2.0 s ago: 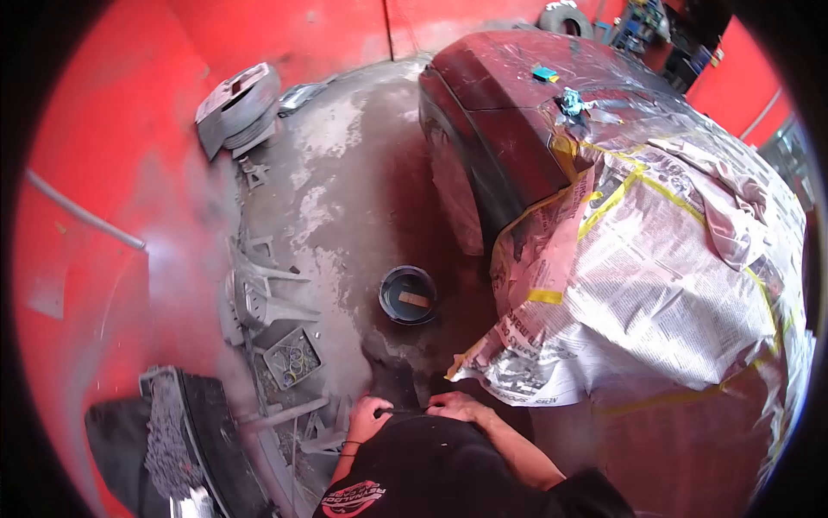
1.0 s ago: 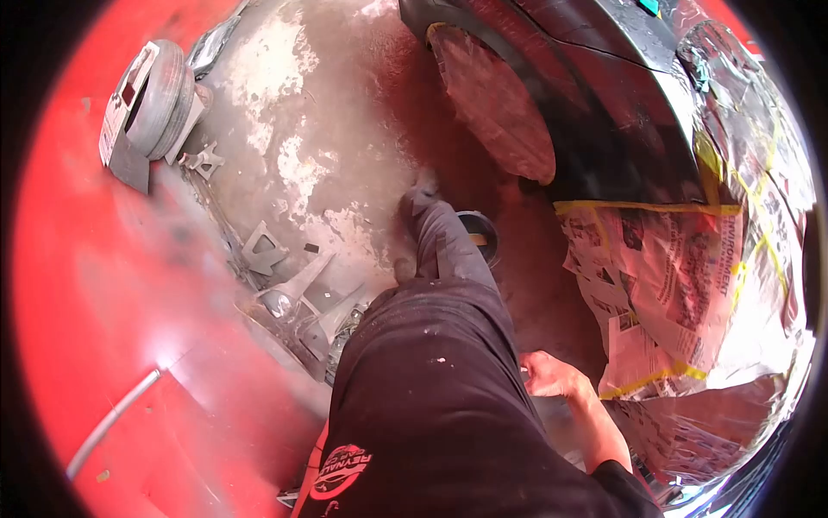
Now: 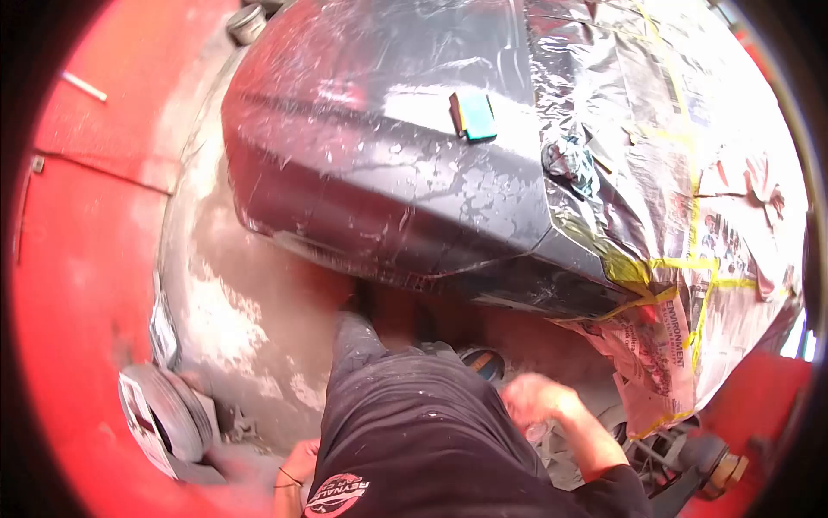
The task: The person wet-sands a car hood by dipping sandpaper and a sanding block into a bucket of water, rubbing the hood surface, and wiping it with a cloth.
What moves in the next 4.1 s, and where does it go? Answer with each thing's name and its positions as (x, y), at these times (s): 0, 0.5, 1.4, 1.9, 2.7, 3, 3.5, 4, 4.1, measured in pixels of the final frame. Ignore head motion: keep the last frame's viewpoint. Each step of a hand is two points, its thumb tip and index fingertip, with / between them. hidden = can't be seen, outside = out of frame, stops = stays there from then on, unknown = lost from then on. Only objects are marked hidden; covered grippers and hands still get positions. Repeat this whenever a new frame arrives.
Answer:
light blue cloth: (569, 162) (569, 162) (510, 376) (484, 367) (495, 398) (548, 417) (421, 46) (503, 31) (500, 13)
green sanding block wrapped in sandpaper: (474, 115) (478, 106) (523, 397) (485, 380) hidden hidden (492, 93) (500, 127) (500, 129)
left hand: (334, 453)/(333, 453) (446, 138)/(462, 110) (525, 372)/(522, 372) (484, 369)/(487, 363) (504, 394)/(502, 395) (557, 406)/(561, 403) (421, 71)/(425, 43) (524, 41)/(529, 27) (512, 14)/(511, 7)
right hand: (504, 418)/(498, 409) (447, 131)/(484, 109) (522, 403)/(520, 393) (482, 379)/(479, 379) (488, 398)/(487, 391) (541, 402)/(539, 380) (485, 105)/(509, 87) (488, 139)/(510, 122) (488, 140)/(509, 123)

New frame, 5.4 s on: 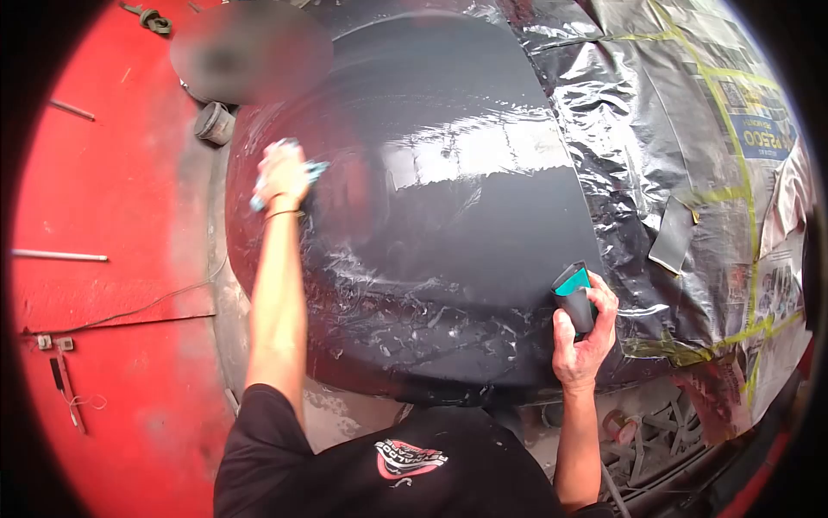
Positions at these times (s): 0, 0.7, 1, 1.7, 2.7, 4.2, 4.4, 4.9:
light blue cloth: (287, 175) (285, 227) (412, 277) (467, 367) (467, 367) (443, 312) (416, 289) (279, 232)
green sanding block wrapped in sandpaper: (574, 297) (583, 299) (587, 304) (540, 356) (565, 328) (514, 252) (479, 160) (423, 127)
left hand: (298, 152)/(292, 155) (289, 203)/(273, 190) (458, 267)/(431, 229) (497, 345)/(538, 313) (520, 330)/(552, 310) (462, 291)/(445, 263) (436, 253)/(435, 231) (273, 220)/(258, 210)
right hand: (563, 314)/(587, 290) (571, 313)/(596, 291) (576, 317)/(599, 292) (574, 373)/(570, 363) (549, 354)/(573, 318) (517, 275)/(513, 252) (488, 173)/(480, 155) (438, 135)/(425, 122)

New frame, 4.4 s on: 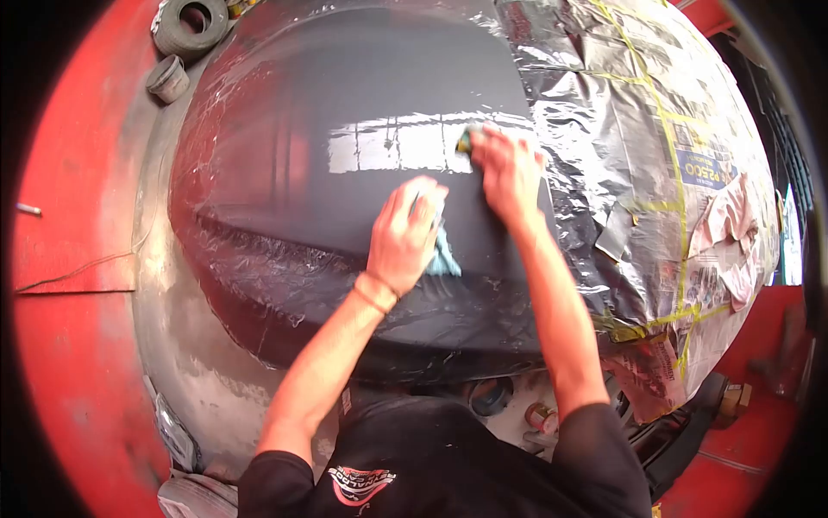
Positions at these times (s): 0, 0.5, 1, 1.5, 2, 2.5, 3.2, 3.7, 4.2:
light blue cloth: (433, 236) (257, 179) (257, 206) (263, 227) (264, 226) (265, 228) (265, 227) (263, 225) (265, 235)
green sanding block wrapped in sandpaper: (471, 144) (423, 105) (365, 169) (377, 232) (355, 219) (372, 250) (428, 254) (491, 209) (510, 188)
left hand: (434, 214)/(442, 191) (253, 165)/(237, 152) (262, 225)/(240, 210) (267, 246)/(245, 234) (269, 245)/(246, 232) (270, 244)/(245, 232) (274, 245)/(249, 233) (270, 245)/(246, 232) (281, 241)/(251, 245)
right hand: (477, 156)/(472, 140) (436, 116)/(426, 102) (390, 163)/(365, 167) (398, 218)/(375, 232) (381, 208)/(361, 216) (396, 231)/(376, 247) (454, 246)/(435, 258) (520, 218)/(497, 215) (531, 199)/(513, 188)

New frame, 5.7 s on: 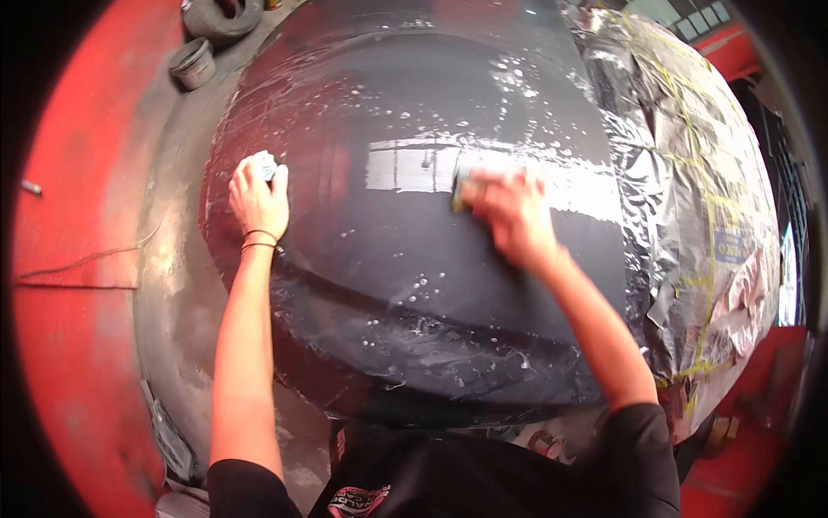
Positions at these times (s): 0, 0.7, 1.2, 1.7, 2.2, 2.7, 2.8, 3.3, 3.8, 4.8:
light blue cloth: (264, 167) (257, 166) (253, 167) (262, 165) (272, 150) stops
green sanding block wrapped in sandpaper: (466, 192) (398, 117) (392, 122) (417, 178) (473, 159) (403, 254) (414, 266) (402, 301) (442, 297) (508, 207)
left hand: (282, 169)/(262, 154) (278, 169)/(263, 153) (280, 171)/(265, 155) (281, 169)/(265, 152) (286, 155)/(276, 138) stops
right hand: (484, 209)/(467, 196) (411, 131)/(401, 115) (405, 136)/(393, 120) (435, 200)/(417, 180) (482, 177)/(475, 156) (430, 276)/(399, 259) (441, 290)/(409, 275) (425, 327)/(397, 310) (447, 320)/(435, 301) (514, 226)/(508, 202)

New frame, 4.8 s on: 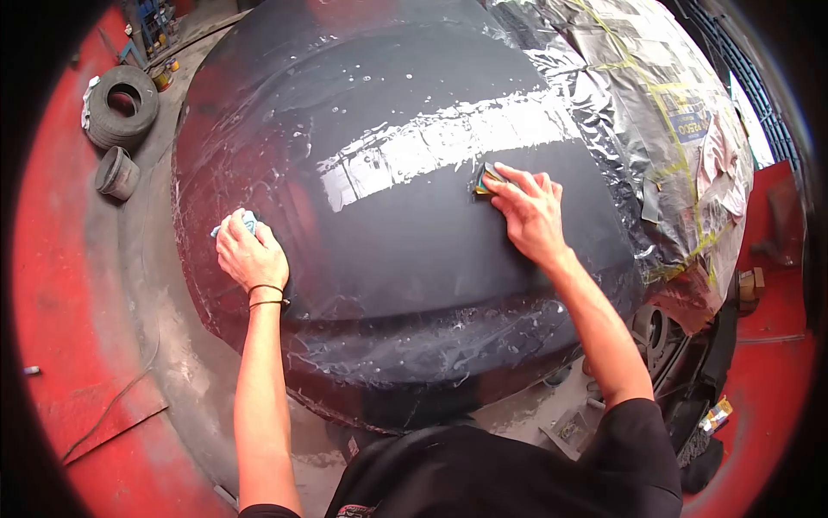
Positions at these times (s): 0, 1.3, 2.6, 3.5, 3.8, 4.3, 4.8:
light blue cloth: (242, 224) (243, 224) (245, 223) (243, 223) (244, 224) (244, 227) (264, 237)
green sanding block wrapped in sandpaper: (488, 181) (424, 88) (509, 80) (567, 208) (532, 160) (499, 145) (578, 236)
left hand: (257, 225)/(239, 210) (256, 224)/(239, 210) (254, 224)/(239, 210) (251, 222)/(234, 209) (251, 220)/(236, 207) (250, 218)/(236, 207) (559, 241)/(539, 204)
right hand: (500, 196)/(487, 177) (436, 98)/(425, 85) (518, 88)/(509, 76) (576, 225)/(567, 207) (543, 176)/(533, 159) (506, 163)/(495, 150) (607, 235)/(574, 228)

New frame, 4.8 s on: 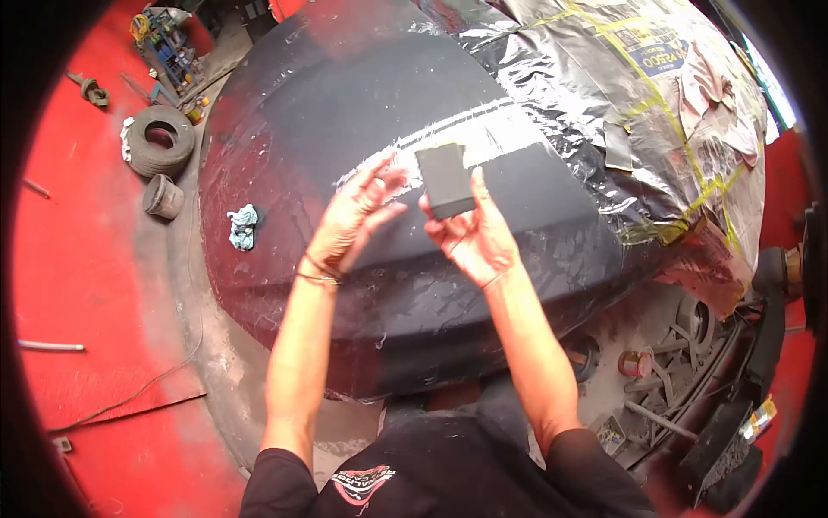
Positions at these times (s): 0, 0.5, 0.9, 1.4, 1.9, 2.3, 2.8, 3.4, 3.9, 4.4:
green sanding block wrapped in sandpaper: (445, 180) (494, 131) (446, 78) (455, 47) (422, 28) (389, 43) (313, 88) (316, 105) (383, 99) (441, 106)
left hand: (381, 181)/(393, 159) (498, 136)/(486, 115) (450, 82)/(443, 72) (456, 50)/(452, 41) (426, 28)/(418, 23) (394, 45)/(388, 37) (316, 89)/(309, 84) (321, 112)/(318, 104) (382, 109)/(387, 97) (430, 116)/(448, 106)
right hand: (482, 172)/(442, 174) (583, 117)/(575, 113) (599, 92)/(595, 83) (577, 114)/(577, 101) (555, 143)/(549, 126) (554, 143)/(546, 125) (538, 153)/(532, 132) stops

